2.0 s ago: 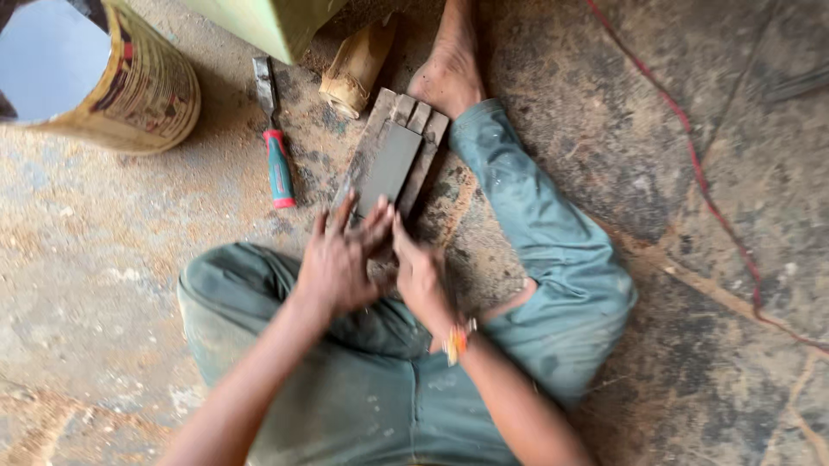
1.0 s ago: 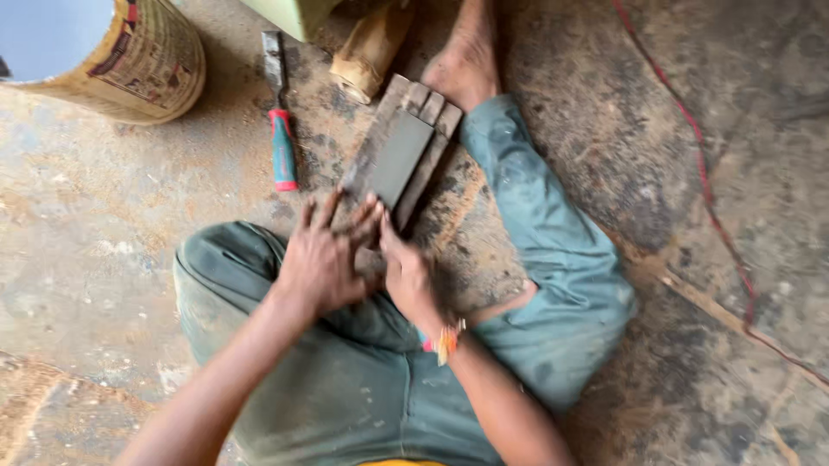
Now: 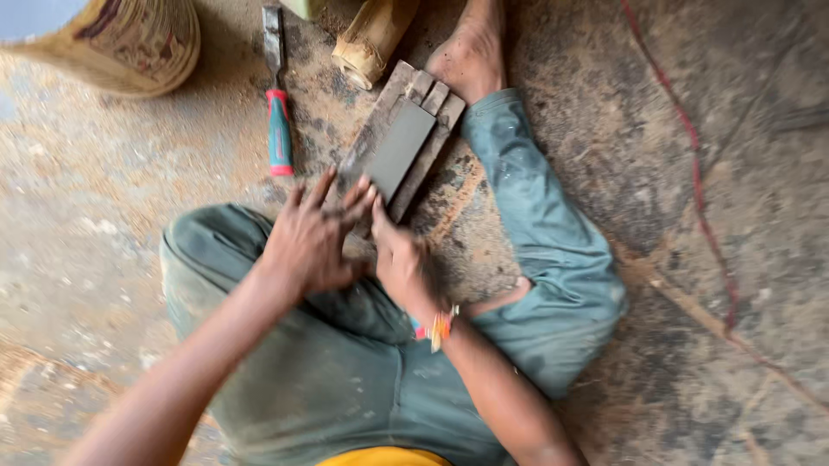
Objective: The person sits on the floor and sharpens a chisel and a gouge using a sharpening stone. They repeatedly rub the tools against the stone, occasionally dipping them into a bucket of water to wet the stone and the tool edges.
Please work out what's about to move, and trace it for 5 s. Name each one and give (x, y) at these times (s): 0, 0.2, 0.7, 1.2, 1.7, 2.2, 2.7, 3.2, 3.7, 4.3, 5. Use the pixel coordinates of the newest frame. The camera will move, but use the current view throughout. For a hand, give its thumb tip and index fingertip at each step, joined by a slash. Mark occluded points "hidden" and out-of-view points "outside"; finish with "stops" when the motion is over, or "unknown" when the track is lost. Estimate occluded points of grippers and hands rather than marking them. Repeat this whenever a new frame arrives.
dark-bladed chisel with red and teal handle: (392, 268) (424, 211) (435, 218) (422, 221) (460, 269) outside outside outside outside outside (498, 460)
left hand: (368, 259)/(381, 177) (392, 196)/(403, 132) (408, 200)/(422, 140) (392, 211)/(407, 141) (397, 179)/(388, 149) (444, 339)/(451, 290) (447, 345)/(457, 302) (447, 342)/(450, 295) (445, 336)/(448, 291) (429, 322)/(414, 250) (406, 308)/(399, 248)
right hand: (385, 229)/(382, 196) (412, 180)/(402, 151) (425, 185)/(421, 156) (413, 194)/(414, 162) (443, 213)/(441, 185) (441, 350)/(448, 309) (438, 356)/(450, 313) (439, 357)/(451, 313) (439, 350)/(448, 310) (429, 352)/(444, 310) (415, 346)/(424, 306)

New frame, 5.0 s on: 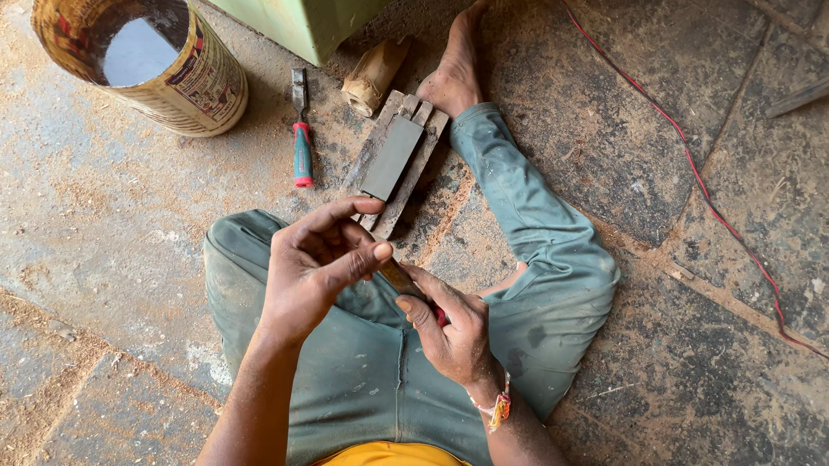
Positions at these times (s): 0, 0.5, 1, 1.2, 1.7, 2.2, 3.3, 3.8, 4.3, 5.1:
dark-bladed chisel with red and teal handle: (420, 296) (558, 186) (615, 168) (608, 163) (544, 163) stops
wide flat chisel with red and teal handle: (301, 126) (301, 126) (302, 135) (302, 133) (333, 167) (457, 270) (469, 239) (460, 237) (456, 239) (452, 239)
left hand: (384, 251)/(378, 207) (318, 176)/(320, 171) (303, 151)/(278, 156) (315, 156)/(289, 166) (340, 195)/(321, 190) (372, 171)/(356, 160) (383, 175)/(355, 142) (381, 203)/(354, 173) (343, 173)/(335, 151) (230, 48)/(233, 36)
right hand: (402, 299)/(407, 263) (559, 155)/(552, 163) (600, 158)/(613, 139) (597, 159)/(607, 144) (471, 184)/(469, 179) (443, 293)/(431, 287) (444, 241)/(442, 242) (438, 235)/(438, 240) (434, 239)/(436, 241) (427, 242)/(432, 244)

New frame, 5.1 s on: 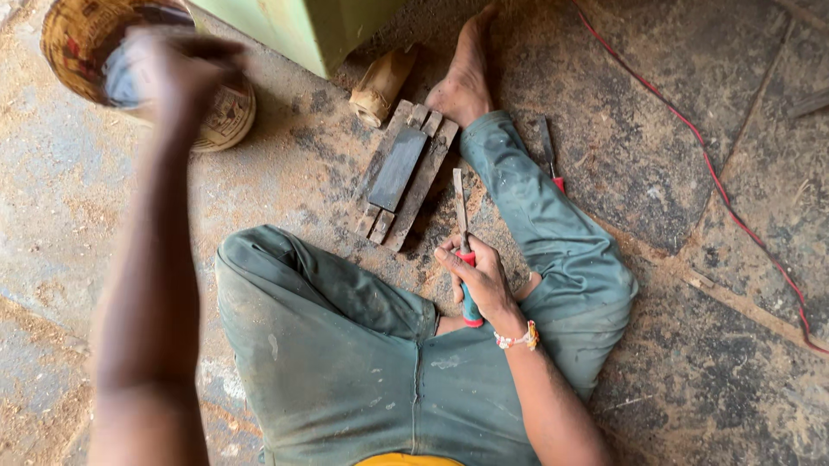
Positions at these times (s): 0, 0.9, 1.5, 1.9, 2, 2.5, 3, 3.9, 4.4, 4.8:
wide flat chisel with red and teal handle: (465, 250) (464, 251) (462, 251) (463, 250) (461, 251) (436, 238) (452, 241) (469, 188) (472, 184) (476, 184)
left hand: (238, 61)/(241, 48) (432, 190)/(420, 133) (276, 113)/(229, 68) (221, 61)/(172, 64) (269, 97)/(218, 65) (425, 239)/(419, 214) (484, 235)/(439, 235) (501, 163)/(469, 164) (500, 167)/(468, 180) (501, 172)/(477, 176)
right hand: (439, 253)/(443, 254) (438, 254)/(444, 257) (437, 254)/(444, 257) (439, 258)/(447, 247) (441, 261)/(446, 244) (445, 267)/(457, 243) (453, 260)/(462, 256) (462, 198)/(468, 195) (472, 198)/(479, 197) (475, 197)/(482, 195)

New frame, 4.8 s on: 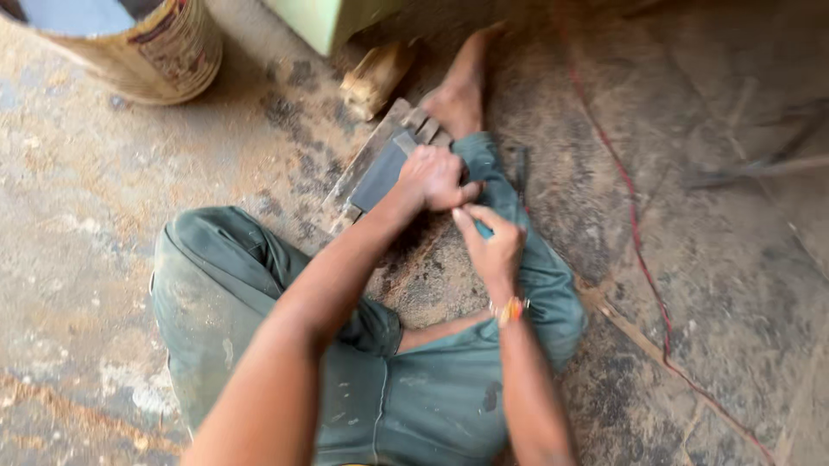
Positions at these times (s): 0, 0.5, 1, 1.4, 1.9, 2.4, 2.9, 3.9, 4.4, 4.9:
wide flat chisel with red and teal handle: (455, 198) (457, 214) (460, 208) (425, 247) (409, 255) (419, 236) (446, 231) (399, 292) (402, 291) (405, 286)
left hand: (477, 190)/(451, 186) (478, 206)/(441, 206) (482, 198)/(449, 195) (447, 241)/(420, 219) (448, 239)/(404, 230) (451, 214)/(420, 198) (383, 243)/(330, 178) (441, 277)/(395, 269) (430, 272)/(391, 268) (427, 275)/(393, 274)
right hand: (459, 214)/(463, 212) (462, 229)/(463, 226) (464, 226)/(467, 223) (428, 263)/(431, 260) (416, 270)/(416, 265) (424, 255)/(426, 249) (453, 260)/(460, 247) (407, 302)/(413, 290) (403, 306)/(408, 296) (408, 307)/(410, 302)

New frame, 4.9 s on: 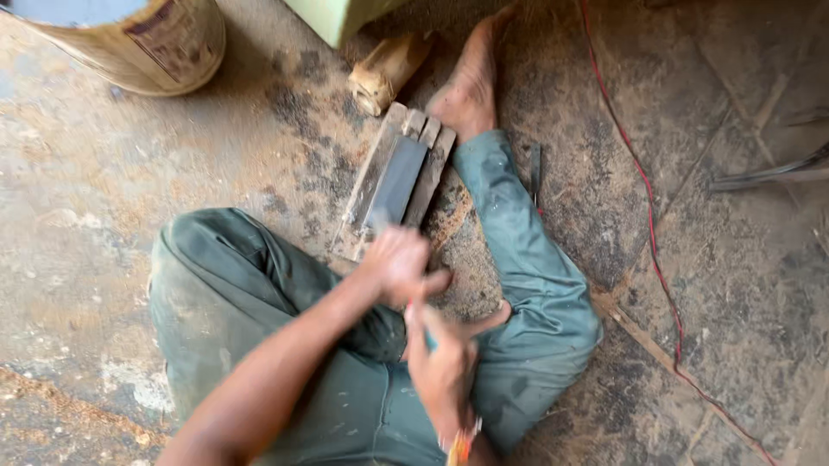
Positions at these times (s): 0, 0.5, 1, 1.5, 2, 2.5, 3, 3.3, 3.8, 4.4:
wide flat chisel with red and teal handle: (412, 287) (411, 283) (412, 280) (415, 272) (422, 267) (428, 279) (428, 282) (450, 242) (444, 246) (406, 296)
left hand: (435, 276)/(400, 273) (446, 268)/(410, 256) (439, 266)/(403, 258) (443, 259)/(410, 246) (452, 252)/(417, 239) (459, 262)/(420, 255) (455, 272)/(418, 269) (489, 224)/(464, 215) (481, 221)/(445, 221) (445, 262)/(410, 260)
right hand: (414, 311)/(417, 305) (414, 303)/(416, 294) (429, 261)/(429, 259) (419, 294)/(421, 288) (426, 292)/(428, 282) (432, 295)/(432, 295) (431, 306)/(435, 296) (452, 265)/(455, 262) (450, 265)/(449, 259) (411, 313)/(416, 304)

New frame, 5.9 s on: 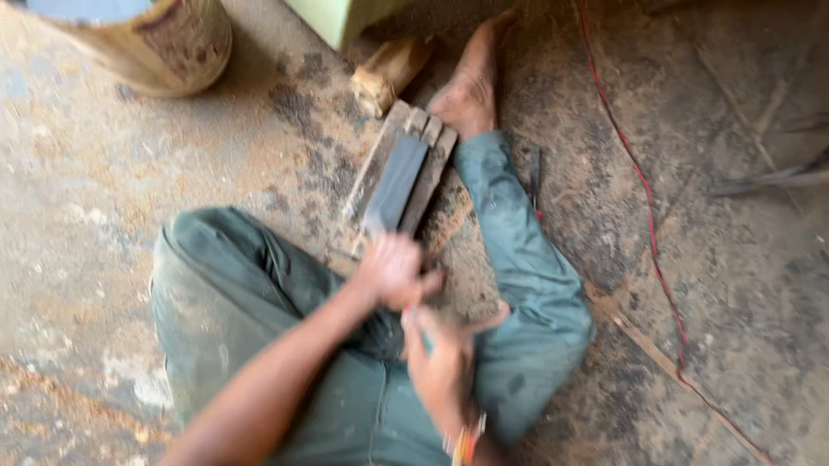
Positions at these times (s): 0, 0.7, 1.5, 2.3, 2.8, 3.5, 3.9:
wide flat chisel with red and teal handle: (407, 295) (439, 231) (417, 297) (469, 208) (468, 208) (411, 290) (450, 226)
left hand: (440, 274)/(403, 271) (472, 209)/(435, 205) (455, 267)/(415, 259) (500, 192)/(464, 191) (501, 193)/(467, 192) (448, 262)/(415, 254) (480, 199)/(445, 202)
right hand: (409, 310)/(414, 301) (445, 243)/(448, 242) (422, 315)/(425, 306) (476, 226)/(480, 221) (474, 228)/(481, 223) (434, 262)/(435, 262) (447, 239)/(452, 239)

